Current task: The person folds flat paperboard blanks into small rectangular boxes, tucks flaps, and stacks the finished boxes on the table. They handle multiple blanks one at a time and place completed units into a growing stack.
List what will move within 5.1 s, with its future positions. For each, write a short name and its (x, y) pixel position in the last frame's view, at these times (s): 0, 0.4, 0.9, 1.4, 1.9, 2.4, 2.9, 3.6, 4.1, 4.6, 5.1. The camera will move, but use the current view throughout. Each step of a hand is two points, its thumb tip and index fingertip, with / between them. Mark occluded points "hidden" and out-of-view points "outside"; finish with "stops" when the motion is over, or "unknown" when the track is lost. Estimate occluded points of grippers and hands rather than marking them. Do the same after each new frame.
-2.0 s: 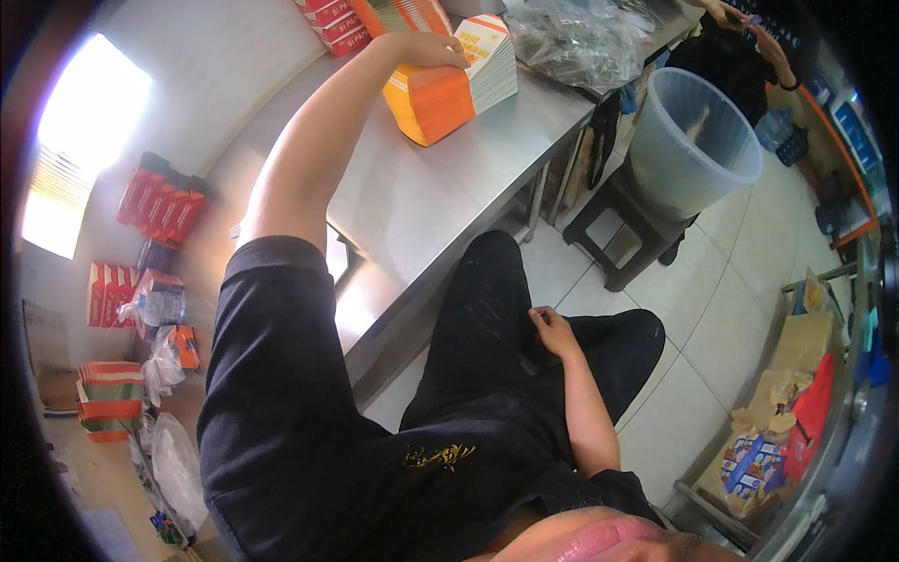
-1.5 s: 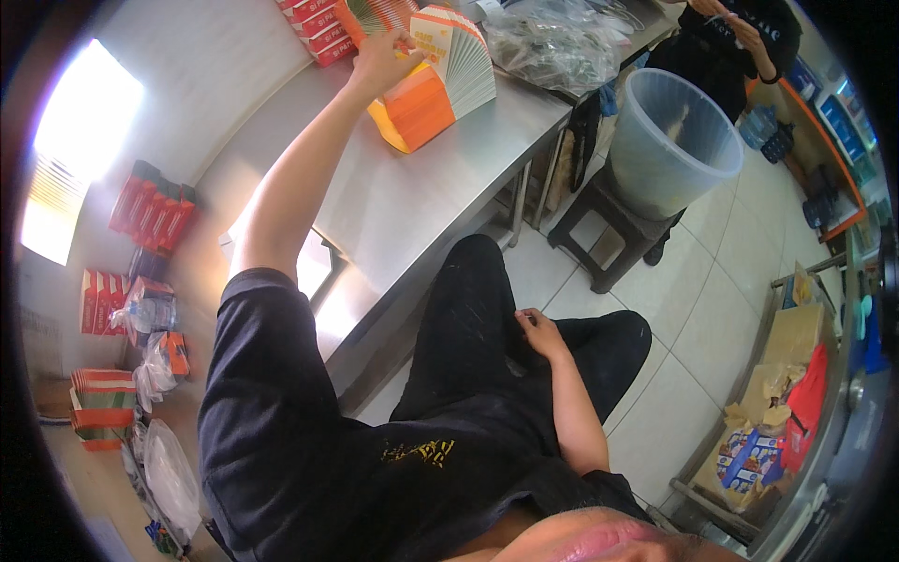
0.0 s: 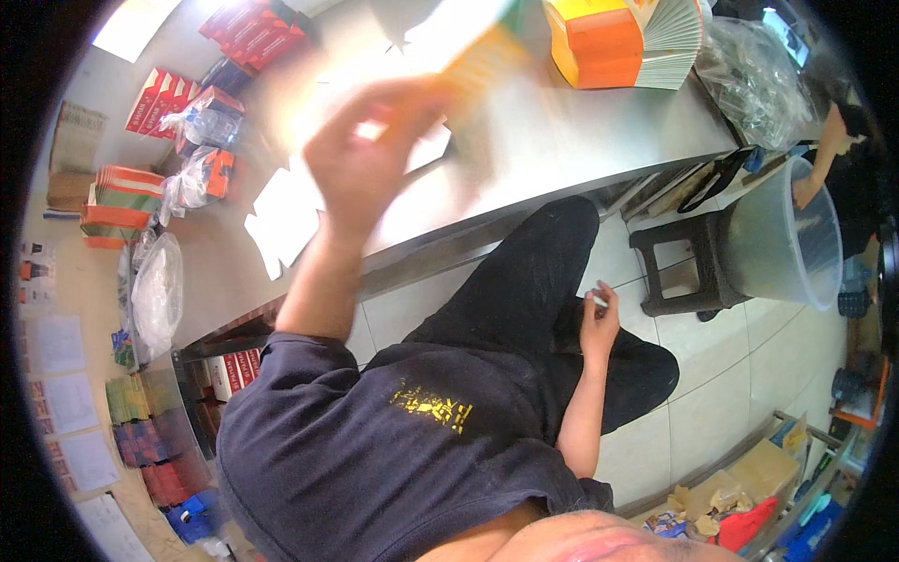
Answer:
printed paperboard box blank: (471, 67) (675, 292) (612, 289) (610, 293) (600, 302) (601, 303) (600, 301) (605, 302) (611, 316) (611, 301) (609, 300)
left hand: (438, 101)/(428, 85) (681, 310)/(663, 280) (618, 269)/(619, 271) (616, 267)/(617, 264) (615, 294)/(612, 290) (614, 293)/(612, 289) (616, 291)/(618, 287) (613, 279)/(608, 271) (622, 280)/(627, 270) (620, 282)/(626, 272) (619, 289)/(626, 276)
right hand: (588, 294)/(599, 286) (622, 334)/(670, 320) (625, 300)/(627, 299) (625, 299)/(627, 298) (629, 299)/(628, 299) (627, 297)/(626, 298) (626, 298)/(626, 299) (640, 305)/(641, 308) (656, 319)/(654, 324) (627, 294)/(632, 293) (627, 295)/(629, 292)

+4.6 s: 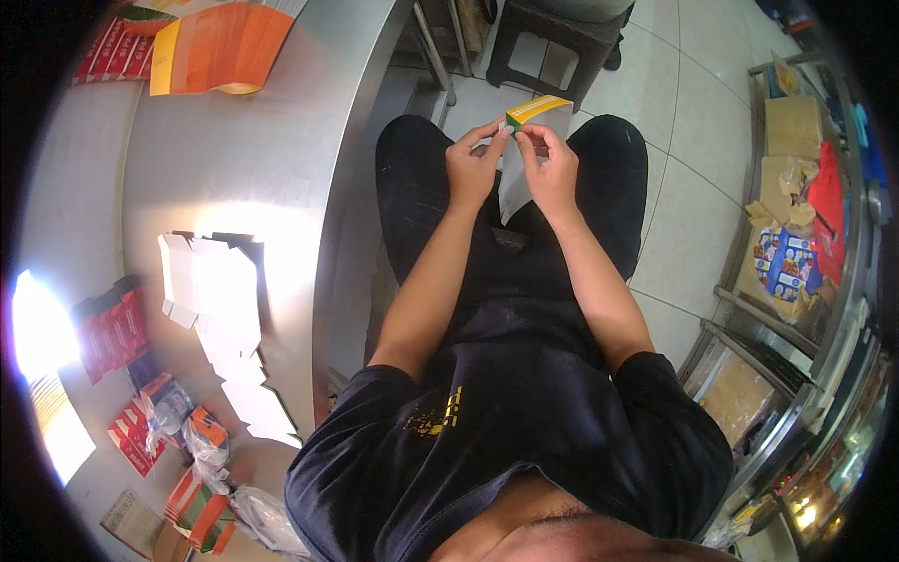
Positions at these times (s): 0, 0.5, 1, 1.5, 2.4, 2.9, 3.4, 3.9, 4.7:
printed paperboard box blank: (523, 152) (521, 152) (522, 158) (509, 133) (505, 98) (491, 148) (489, 150) stops
left hand: (506, 133)/(502, 120) (512, 139)/(506, 122) (510, 138)/(498, 128) (457, 134)/(432, 111) (500, 130)/(475, 110) (507, 134)/(509, 130) (511, 141)/(517, 138) stops
right hand: (522, 136)/(525, 130) (524, 136)/(524, 131) (510, 141)/(511, 136) (485, 163)/(491, 155) (554, 146)/(558, 104) (534, 138)/(541, 131) (529, 139)/(531, 142) (534, 136)/(535, 140) (530, 143)/(530, 140)

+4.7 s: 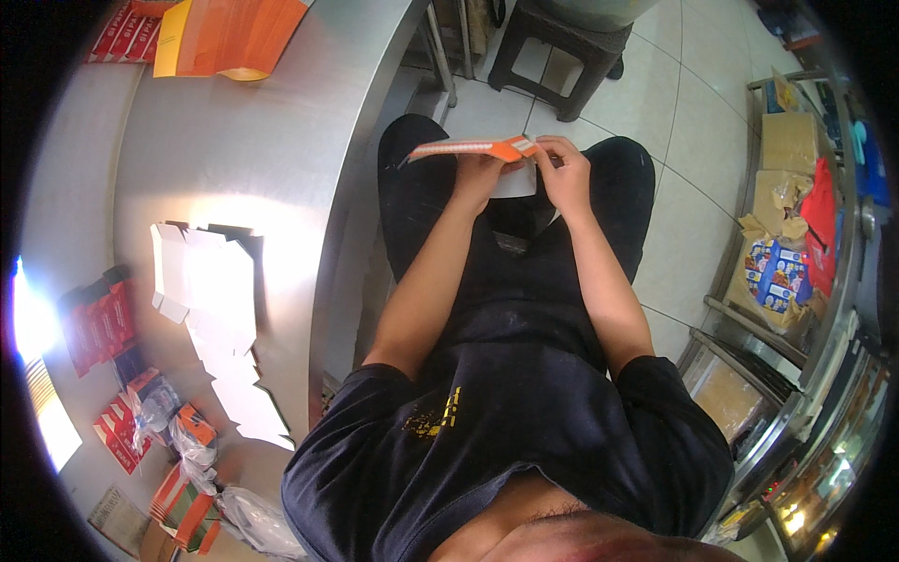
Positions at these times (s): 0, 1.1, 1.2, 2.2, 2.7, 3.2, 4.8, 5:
printed paperboard box blank: (494, 159) (538, 126) (533, 121) (548, 154) (557, 160) (542, 150) (507, 239) (503, 228)
left hand: (510, 146)/(515, 141) (488, 138)/(488, 128) (484, 139)/(483, 129) (518, 142)/(517, 133) (523, 153)/(511, 143) (504, 147)/(492, 147) (510, 169)/(517, 164) (515, 166)/(520, 159)
right hand: (534, 147)/(533, 144) (567, 139)/(577, 154) (566, 139)/(576, 155) (533, 143)/(528, 142) (527, 154)/(524, 149) (571, 140)/(606, 123) (546, 157)/(537, 158) (537, 158)/(529, 165)

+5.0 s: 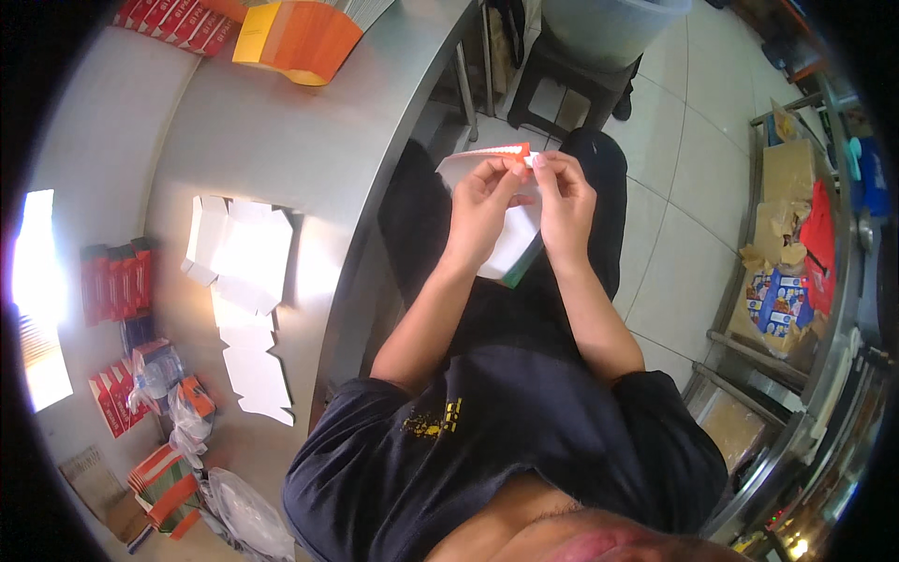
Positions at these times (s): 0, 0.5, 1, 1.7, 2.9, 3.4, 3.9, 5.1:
printed paperboard box blank: (508, 218) (482, 186) (494, 193) (507, 182) (508, 180) (508, 183) (508, 196) (510, 198)
left hand: (520, 165)/(525, 162) (522, 149)/(521, 144) (514, 153)/(510, 147) (471, 154)/(468, 142) (487, 158)/(484, 147) (491, 162)/(488, 151) (499, 167)/(482, 148) (495, 167)/(478, 161)
right hand: (538, 159)/(531, 167) (535, 150)/(533, 151) (530, 148)/(540, 156) (541, 133)/(555, 142) (502, 156)/(499, 154) (501, 159)/(509, 156) (504, 161)/(504, 156) (502, 164)/(499, 158)

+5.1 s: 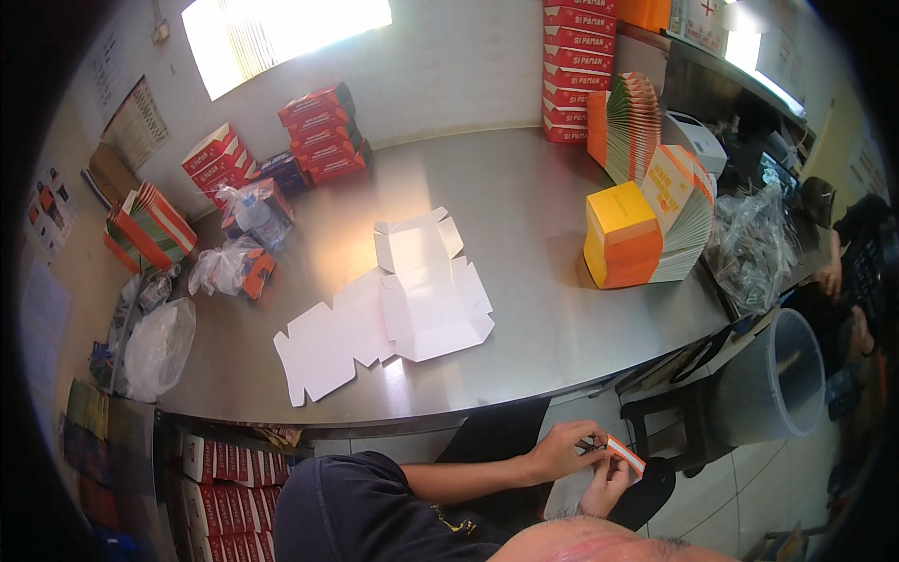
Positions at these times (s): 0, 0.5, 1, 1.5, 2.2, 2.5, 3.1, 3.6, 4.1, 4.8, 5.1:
printed paperboard box blank: (587, 478) (573, 482) (575, 500) (577, 487) (603, 464) (598, 447) (593, 486) (610, 471) (639, 449) (630, 192) (638, 195)
left hand: (606, 455)/(602, 441) (601, 457)/(605, 434) (592, 457)/(600, 447) (578, 469)/(564, 482) (595, 450)/(600, 429) (596, 455)/(603, 449) (597, 475)/(616, 428) (596, 496)/(621, 429) (626, 479)/(654, 440) (633, 214)/(628, 164) (639, 213)/(628, 171)
right hand: (606, 453)/(607, 447) (596, 459)/(596, 454) (616, 463)/(603, 454) (636, 459)/(618, 454) (613, 471)/(612, 467) (575, 487)/(621, 454) (608, 478)/(612, 480) (617, 477)/(631, 479) (634, 485)/(646, 475) (606, 463)/(611, 459) (599, 462)/(604, 459)

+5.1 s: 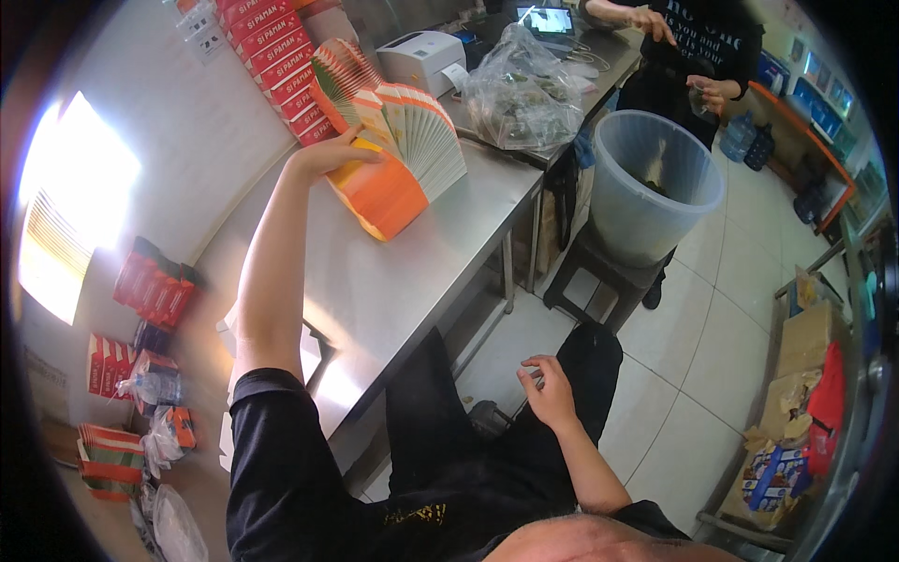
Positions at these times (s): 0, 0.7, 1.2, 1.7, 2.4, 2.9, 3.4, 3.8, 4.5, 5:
printed paperboard box blank: (368, 143) (413, 150) (397, 146) (367, 146) stops
printed paperboard box blank: (308, 351) (308, 351) (308, 351) (308, 351) (308, 351) (280, 353) (259, 296) (538, 330) (499, 355) (495, 365)
left hand: (379, 156)/(360, 127) (421, 151)/(409, 152) (427, 152)/(415, 144) (368, 180)/(346, 151) (316, 398)/(286, 343) (272, 353)/(273, 354) (247, 366)/(257, 364) (544, 336)/(530, 327) (490, 319)/(494, 320) (502, 327)/(507, 328)
right hand: (521, 373)/(526, 366) (505, 382)/(515, 372) (515, 379)/(525, 370) (516, 381)/(524, 374) (508, 385)/(518, 376) (507, 386)/(517, 377) (518, 377)/(530, 357) (532, 367)/(548, 337) (507, 326)/(510, 327) (512, 328)/(514, 328)

